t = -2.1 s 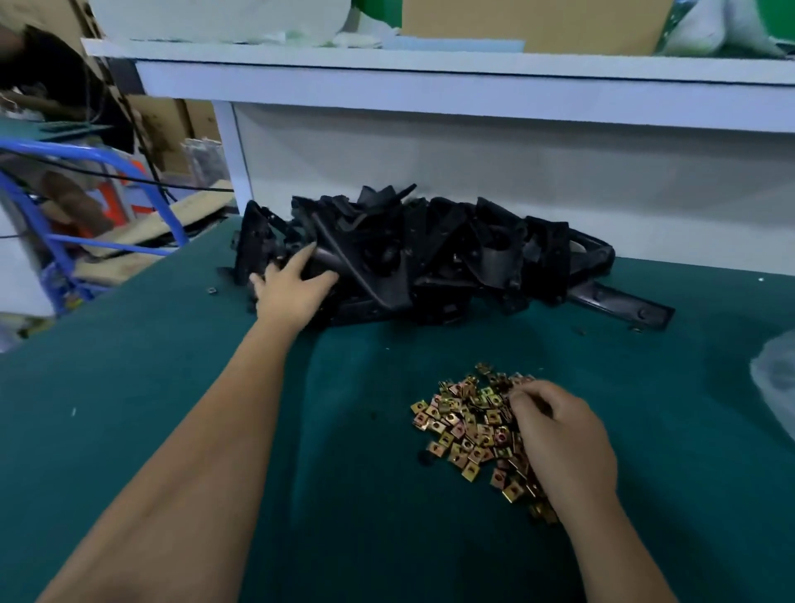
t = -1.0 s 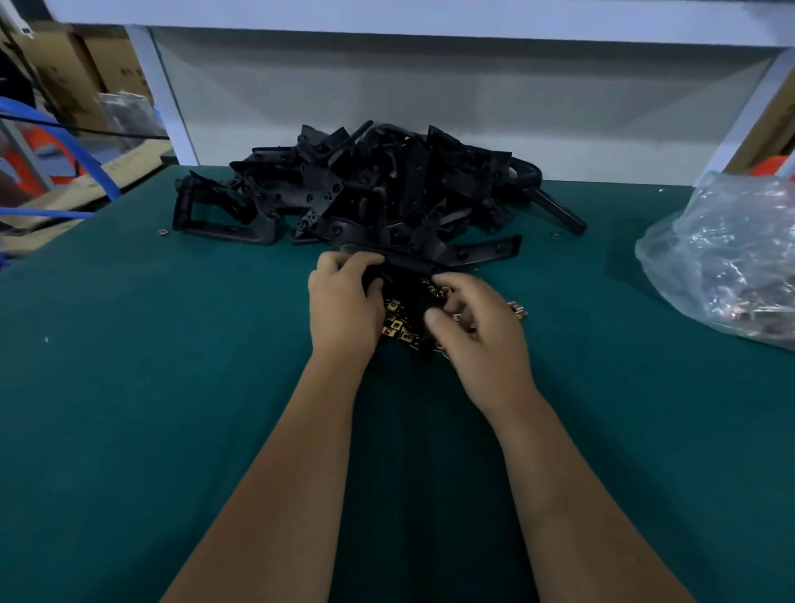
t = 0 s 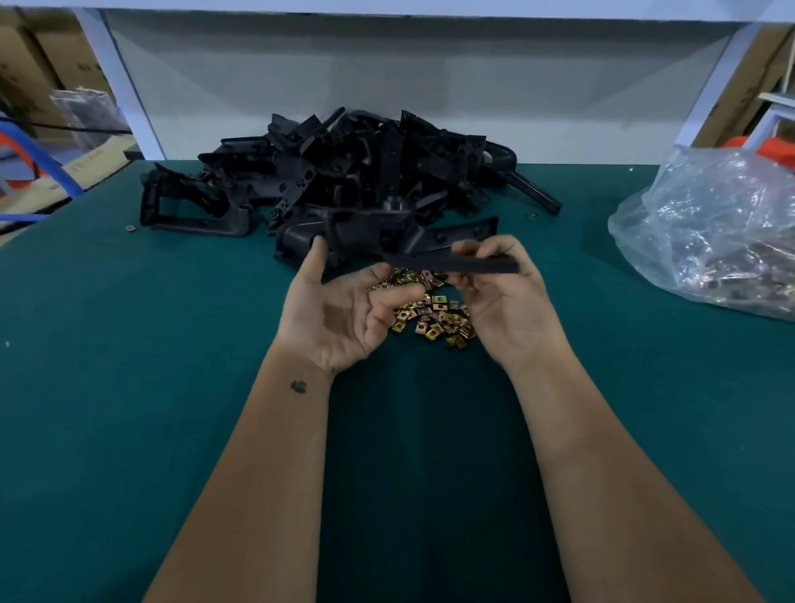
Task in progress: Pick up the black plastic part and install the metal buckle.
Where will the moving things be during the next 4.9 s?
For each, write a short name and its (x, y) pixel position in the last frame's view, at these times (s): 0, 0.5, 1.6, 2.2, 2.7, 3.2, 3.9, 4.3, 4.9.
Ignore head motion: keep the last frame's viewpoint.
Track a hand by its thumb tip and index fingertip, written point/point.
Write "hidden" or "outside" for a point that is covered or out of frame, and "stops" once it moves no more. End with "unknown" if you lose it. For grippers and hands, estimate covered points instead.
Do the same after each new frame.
black angled plastic part: (410, 257) (363, 241) (341, 240) (342, 244) (343, 242) (344, 243) (374, 242) stops
small brass metal buckle: hidden hidden hidden hidden (438, 282) (433, 277) (438, 250) (436, 259) (434, 259)
left hand: (328, 239)/(400, 269) (358, 267)/(371, 238) (376, 243)/(349, 228) (374, 242)/(349, 232) (375, 240)/(348, 230) (375, 240)/(349, 232) (408, 256)/(384, 233) (413, 265)/(385, 236) (415, 270)/(377, 239)
right hand: (459, 268)/(480, 258) (459, 286)/(444, 281) (435, 284)/(430, 282) (414, 306)/(406, 302) (444, 281)/(424, 271) (436, 278)/(428, 266) (441, 255)/(434, 253) (436, 259)/(430, 262) (433, 261)/(432, 260)

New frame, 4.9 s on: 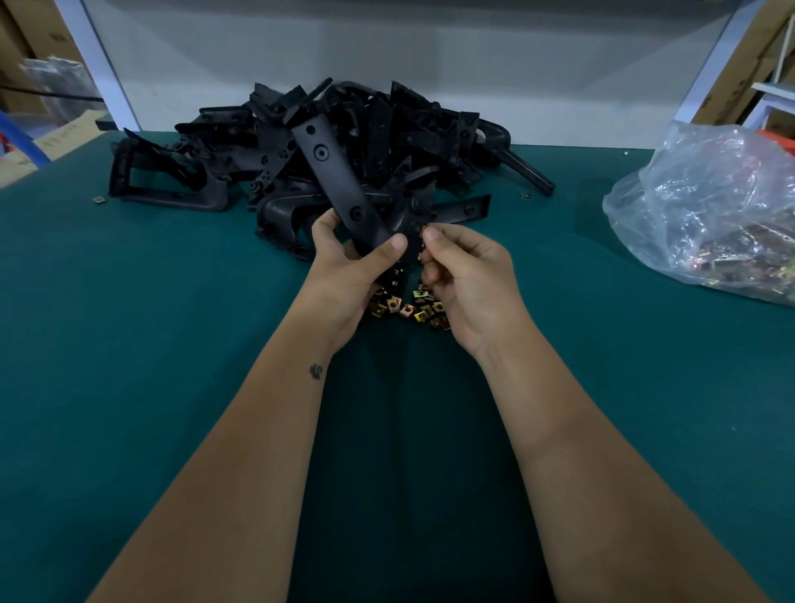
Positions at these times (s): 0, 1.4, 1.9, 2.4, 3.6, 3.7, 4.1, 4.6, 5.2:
black angled plastic part: (363, 220) (317, 217) (348, 224) (345, 221) (346, 215) (347, 216) (350, 212) (353, 213) (371, 233)
small brass metal buckle: (422, 233) (365, 198) (400, 209) (395, 200) (401, 197) (403, 197) (406, 195) (413, 198) (433, 200)
small brass metal buckle: hidden (405, 259) (427, 234) (409, 241) (411, 240) (413, 240) (416, 239) (411, 241) (444, 239)
left hand: (402, 245)/(363, 212) (354, 221)/(338, 208) (386, 248)/(373, 212) (385, 246)/(372, 211) (388, 247)/(361, 206) (389, 248)/(360, 206) (395, 247)/(357, 207) (397, 248)/(354, 211) (384, 232)/(370, 216)
right hand: (422, 235)/(420, 233) (404, 263)/(401, 252) (426, 238)/(426, 228) (414, 244)/(411, 238) (414, 242)/(417, 242) (416, 242)/(416, 242) (418, 241)/(417, 242) (414, 244)/(408, 241) (423, 249)/(432, 232)

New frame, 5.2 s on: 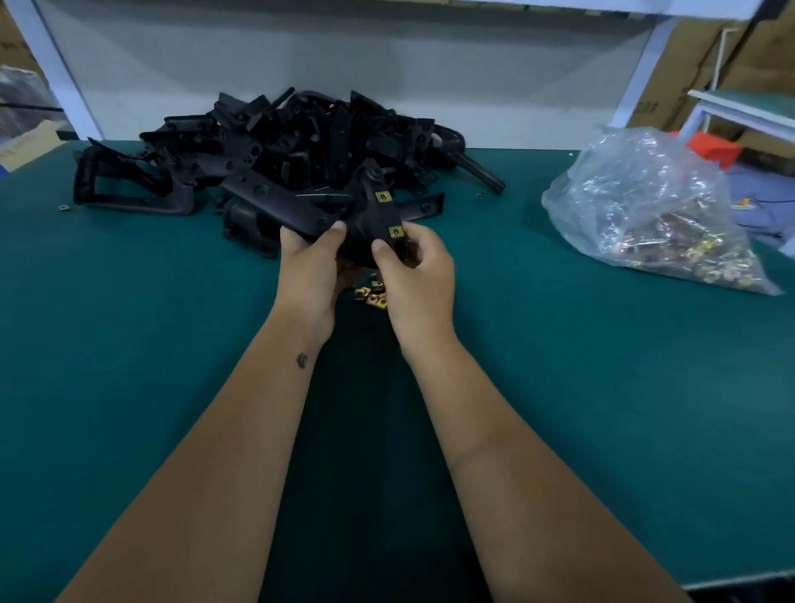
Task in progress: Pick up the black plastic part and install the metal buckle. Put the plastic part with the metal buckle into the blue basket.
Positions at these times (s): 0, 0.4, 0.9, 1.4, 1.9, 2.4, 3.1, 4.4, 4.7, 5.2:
black angled plastic part: (329, 228) (597, 278) outside hidden hidden hidden hidden hidden hidden hidden
black angled plastic part: (412, 209) (412, 209) (412, 209) (412, 209) (412, 209) (373, 211) (389, 210) (310, 220) (316, 220) (309, 222)
small brass metal buckle: (384, 196) (662, 231) outside hidden hidden hidden hidden hidden hidden hidden
small brass metal buckle: (396, 231) (681, 269) outside hidden hidden hidden hidden hidden hidden hidden
left hand: (342, 227)/(329, 213) (510, 221)/(485, 200) outside outside (379, 266)/(402, 267) (322, 259)/(327, 251) (343, 208)/(376, 236) (351, 226)/(326, 214) (361, 225)/(333, 218) (352, 227)/(328, 216)
right hand: (376, 241)/(384, 225) (655, 275)/(666, 265) outside outside (466, 270)/(475, 237) (382, 218)/(381, 190) (402, 233)/(399, 195) (400, 233)/(396, 224) (395, 222)/(396, 223) (400, 242)/(390, 234)

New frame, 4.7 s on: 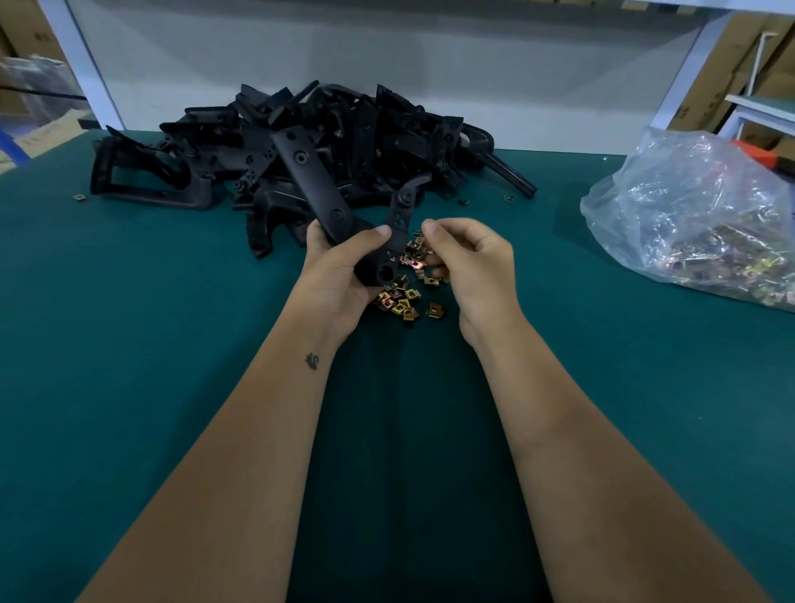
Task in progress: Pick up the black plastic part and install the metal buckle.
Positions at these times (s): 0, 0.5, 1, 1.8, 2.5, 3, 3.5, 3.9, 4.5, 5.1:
small brass metal buckle: hidden hidden hidden (407, 227) (407, 223) (400, 237) (400, 241) (422, 221) (411, 229) (422, 222)
small brass metal buckle: hidden hidden hidden (403, 227) (402, 221) (397, 236) (392, 240) (374, 223) hidden hidden
left hand: (387, 228)/(357, 219) (377, 229)/(351, 217) (378, 231)/(346, 219) (398, 233)/(409, 226) (403, 229)/(400, 211) (392, 227)/(398, 230) (377, 232)/(395, 240) (361, 222)/(375, 215) (384, 252)/(403, 216) (391, 230)/(406, 209)
right hand: (424, 226)/(425, 227) (428, 248)/(417, 239) (422, 258)/(414, 255) (413, 225)/(407, 225) (416, 229)/(406, 225) (409, 234)/(397, 238) (408, 240)/(398, 245) (429, 231)/(422, 228) (412, 236)/(413, 230) (419, 226)/(430, 221)

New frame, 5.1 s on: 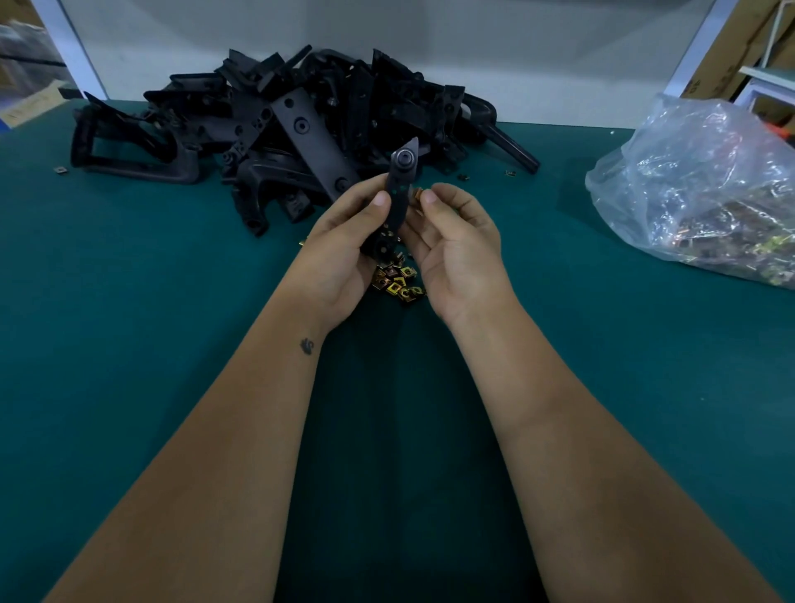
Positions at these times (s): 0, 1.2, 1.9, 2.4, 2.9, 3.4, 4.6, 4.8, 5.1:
black angled plastic part: (343, 187) (315, 191) (291, 199) (305, 190) (317, 188) (303, 185) (294, 205) (295, 204) (299, 199)
small brass metal buckle: (419, 195) (382, 178) (343, 167) (366, 173) (378, 176) (358, 163) (351, 163) (355, 163) (361, 159)
small brass metal buckle: hidden hidden (409, 220) (388, 211) (400, 196) (379, 205) (377, 198) (378, 200) (383, 195)
left hand: (386, 203)/(402, 181) (375, 193)/(381, 179) (341, 182)/(345, 173) (360, 186)/(367, 178) (373, 207)/(385, 176) (356, 202)/(364, 160) (366, 202)/(357, 166) (369, 204)/(357, 170) (372, 201)/(370, 167)
right hand: (415, 200)/(426, 193) (429, 197)/(422, 186) (411, 228)/(400, 209) (399, 212)/(392, 201) (405, 202)/(402, 194) (381, 209)/(382, 200) (362, 201)/(382, 185) (366, 206)/(375, 208) (371, 201)/(381, 198)

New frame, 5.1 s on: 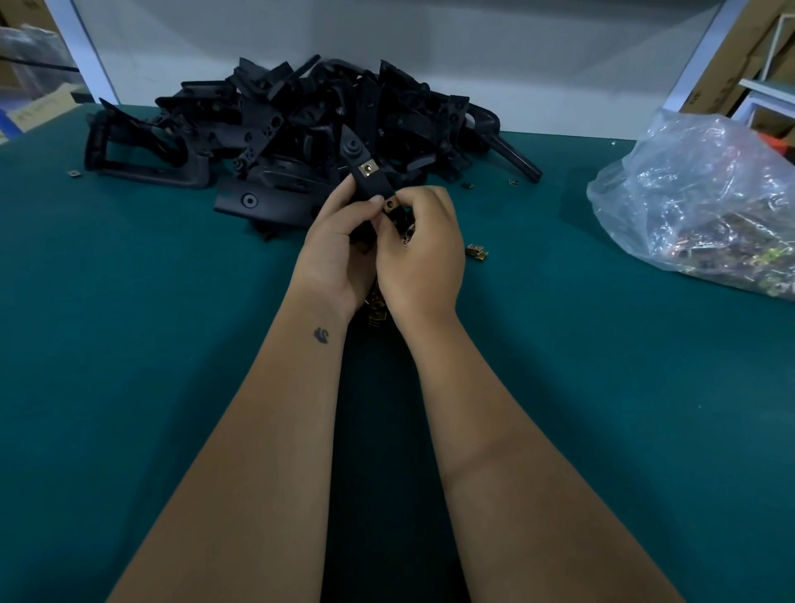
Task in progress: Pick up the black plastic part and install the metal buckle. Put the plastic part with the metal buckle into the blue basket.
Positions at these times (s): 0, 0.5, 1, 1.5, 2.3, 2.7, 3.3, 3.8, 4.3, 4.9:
black angled plastic part: (308, 206) (439, 214) outside outside hidden hidden hidden hidden hidden hidden
black angled plastic part: (286, 172) (286, 172) (286, 172) (286, 172) (286, 172) (286, 172) (304, 183) (337, 170) (271, 201) (350, 221)
small brass metal buckle: (369, 168) (502, 178) outside hidden hidden hidden hidden hidden hidden hidden
small brass metal buckle: (390, 204) (508, 225) outside hidden hidden hidden hidden hidden hidden hidden
left hand: (380, 209)/(377, 176) (412, 193)/(321, 142) outside outside (536, 286)/(571, 297) (264, 224)/(278, 204) (311, 214)/(326, 206) (302, 186)/(270, 171) (256, 183)/(275, 167) (350, 247)/(333, 217)
right hand: (379, 209)/(388, 206) (481, 230)/(489, 231) outside outside (570, 266)/(575, 235) (418, 222)/(420, 200) (352, 210)/(358, 196) (436, 207)/(428, 217) (462, 220)/(440, 226) (419, 248)/(412, 251)

